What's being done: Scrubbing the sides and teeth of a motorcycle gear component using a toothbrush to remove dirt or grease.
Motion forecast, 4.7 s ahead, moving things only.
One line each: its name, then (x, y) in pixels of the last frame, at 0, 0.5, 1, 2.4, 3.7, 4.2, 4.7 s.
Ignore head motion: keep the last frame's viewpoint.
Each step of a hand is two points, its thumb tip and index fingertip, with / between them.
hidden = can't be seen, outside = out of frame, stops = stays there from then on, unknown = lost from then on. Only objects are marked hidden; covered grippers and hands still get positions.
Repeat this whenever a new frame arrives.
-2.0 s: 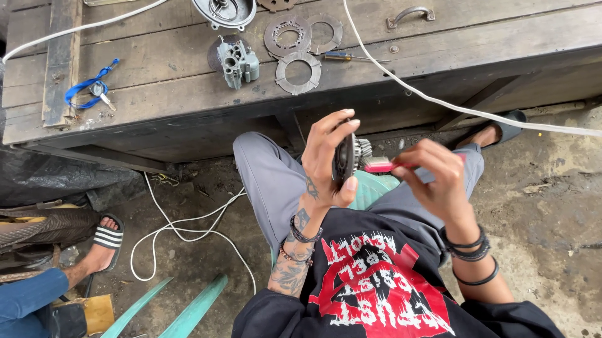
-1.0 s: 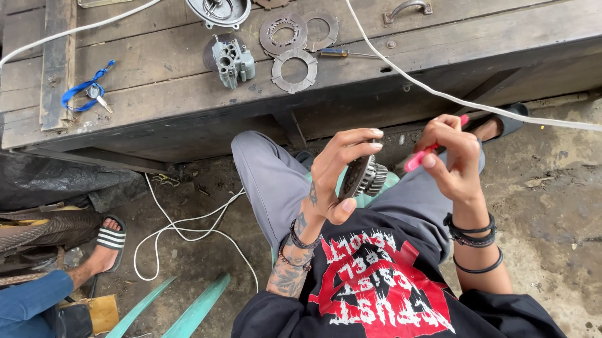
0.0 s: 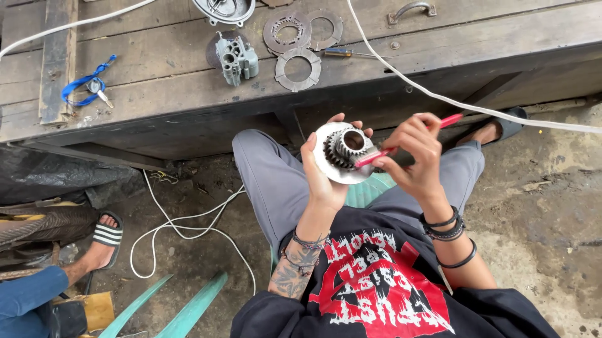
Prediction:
round metal clutch gear: (344, 152) (339, 149) (339, 150) (333, 158) (313, 175) (304, 176) (293, 170)
pink-red toothbrush: (400, 146) (413, 142) (422, 136) (424, 146) hidden (393, 104) (367, 112)
left hand: (314, 135)/(341, 117) (323, 143)/(327, 113) (339, 159)/(330, 116) (299, 150)/(331, 115) (273, 177)/(314, 131) (266, 176)/(304, 134) (254, 170)/(288, 126)
right hand: (369, 164)/(382, 152) (379, 163)/(396, 150) (386, 152)/(403, 142) (398, 147)/(413, 142) (342, 196)/(338, 205) (400, 121)/(389, 127) (367, 126)/(363, 132)

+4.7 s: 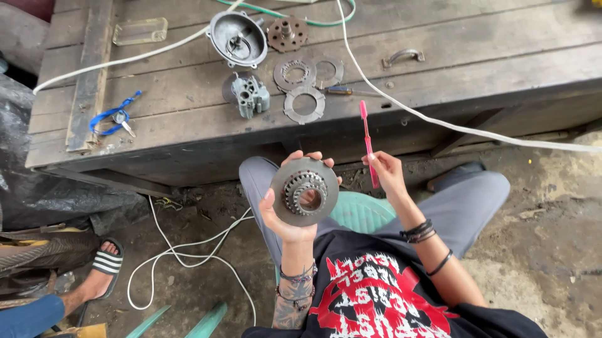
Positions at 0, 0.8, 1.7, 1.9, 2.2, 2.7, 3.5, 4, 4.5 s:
round metal clutch gear: (305, 192) (281, 199) (282, 256) (301, 266) (318, 244) (319, 255) (340, 266) (368, 288) (376, 310)
pink-red toothbrush: (368, 143) (353, 180) outside (411, 288) (378, 253) (366, 256) (391, 266) (457, 246) (434, 253)
left hand: (270, 191)/(301, 153) (245, 204)/(279, 160) (229, 266)/(276, 199) (245, 274)/(299, 208) (270, 249)/(321, 182) (275, 265)/(319, 200) (328, 304)/(342, 205) (381, 314)/(380, 247) (396, 332)/(411, 277)
right hand: (368, 155)/(364, 160) (348, 198)/(345, 193) outside (411, 298)/(388, 291) (381, 261)/(370, 252) (369, 264)/(356, 260) (387, 271)/(382, 259) (465, 262)/(435, 235) (433, 274)/(426, 240)

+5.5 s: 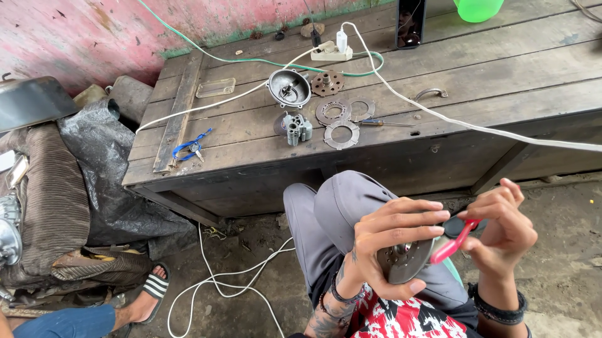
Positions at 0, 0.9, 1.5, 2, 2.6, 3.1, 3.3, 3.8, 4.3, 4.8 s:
round metal clutch gear: (407, 257) (404, 259) (403, 257) (402, 258) (398, 257) (397, 258) (403, 261) (394, 258) (394, 251) (346, 211)
pink-red toothbrush: (464, 235) (461, 237) (465, 230) (464, 231) (468, 228) (466, 232) (457, 238) (460, 238) (464, 237) (439, 233)
left hand: (425, 279)/(439, 232) (417, 284)/(435, 236) (420, 280)/(434, 233) (415, 284)/(434, 236) (404, 281)/(425, 236) (403, 284)/(425, 238) (416, 288)/(436, 240) (394, 283)/(421, 240) (386, 277)/(410, 230) (297, 204)/(336, 159)
right hand: (461, 246)/(463, 221) (460, 251)/(463, 224) (465, 241)/(465, 217) (463, 241)/(464, 216) (469, 236)/(471, 214) (466, 242)/(469, 216) (457, 247)/(455, 223) (461, 246)/(459, 224) (465, 247)/(467, 223) (449, 229)/(424, 222)

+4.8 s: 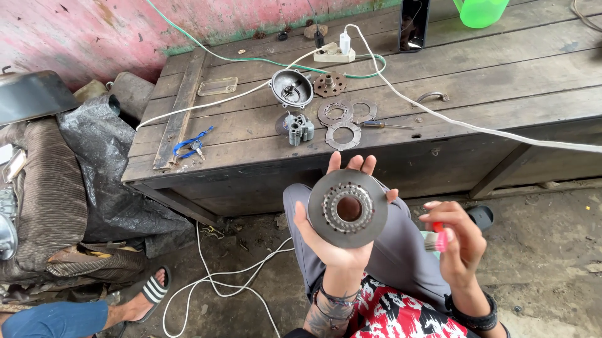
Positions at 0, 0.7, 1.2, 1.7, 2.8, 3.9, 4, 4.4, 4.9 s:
round metal clutch gear: (347, 208) (357, 200) (358, 203) (353, 208) (355, 215) (364, 213) (363, 213) (364, 213) (366, 222)
pink-red toothbrush: (438, 233) (440, 204) (464, 169) (471, 234) (451, 160) (453, 206) (454, 207) (455, 211) (456, 222)
left hand: (299, 201)/(338, 157) (311, 210)/(323, 159) (335, 243)/(330, 164) (319, 250)/(346, 165) (324, 254)/(347, 166) (332, 260)/(355, 167) (330, 264)/(349, 168) (339, 282)/(340, 174) (358, 297)/(334, 179)
right hand: (449, 228)/(424, 222) (393, 224)/(406, 209) (491, 173)/(412, 162) (443, 192)/(458, 188) (420, 170)/(418, 145) (456, 210)/(448, 206) (454, 213)/(447, 209) (451, 215)/(444, 214) (454, 225)/(448, 227)

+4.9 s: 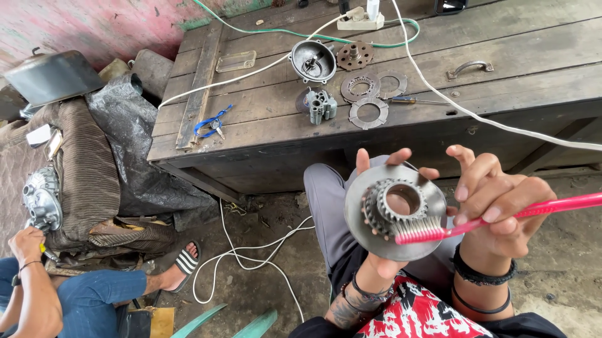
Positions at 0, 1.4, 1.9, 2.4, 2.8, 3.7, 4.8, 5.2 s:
round metal clutch gear: (395, 211) (402, 209) (401, 209) (399, 216) (380, 206) (515, 189) (413, 198) (409, 228)
pink-red toothbrush: (503, 216) (504, 228) (502, 231) (503, 235) (515, 217) (559, 115) (562, 196) (536, 202)
left hand: (385, 291)/(361, 164) (429, 273)/(358, 161) (422, 276)/(357, 159) (371, 181)/(413, 152) (355, 264)/(374, 152) (483, 250)/(429, 139) (451, 216)/(450, 184) (430, 216)/(429, 190)
right hand: (500, 220)/(492, 222) (518, 228)/(492, 233) (525, 232)/(497, 232) (518, 244)/(487, 241) (551, 237)/(523, 233) (492, 214)/(500, 192) (574, 220)/(549, 192) outside/(534, 210)

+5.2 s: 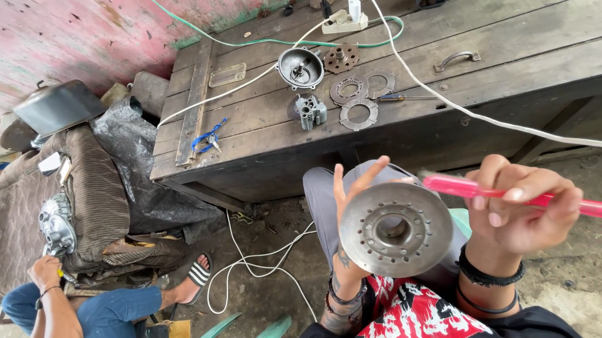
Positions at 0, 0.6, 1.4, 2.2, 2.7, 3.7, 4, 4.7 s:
round metal clutch gear: (395, 229) (391, 216) (394, 223) (390, 223) (390, 225) (388, 226) (387, 226) (392, 224)
pink-red toothbrush: (513, 195) (489, 190) (483, 169) (477, 168) (480, 168) (497, 234) (509, 251) (440, 192)
left hand: (414, 215)/(413, 190) (383, 207)/(380, 199) (381, 202)/(382, 193) (377, 202)/(379, 197) (378, 203)/(380, 197) (370, 200)/(381, 198) (368, 203)/(379, 192) (375, 202)/(381, 195)
right hand: (578, 194)/(510, 203) (536, 175)/(472, 188) (492, 142)/(463, 174) (465, 148)/(442, 176) (466, 152)/(445, 177) (503, 250)/(494, 240) (550, 277)/(506, 262) (440, 236)/(448, 220)

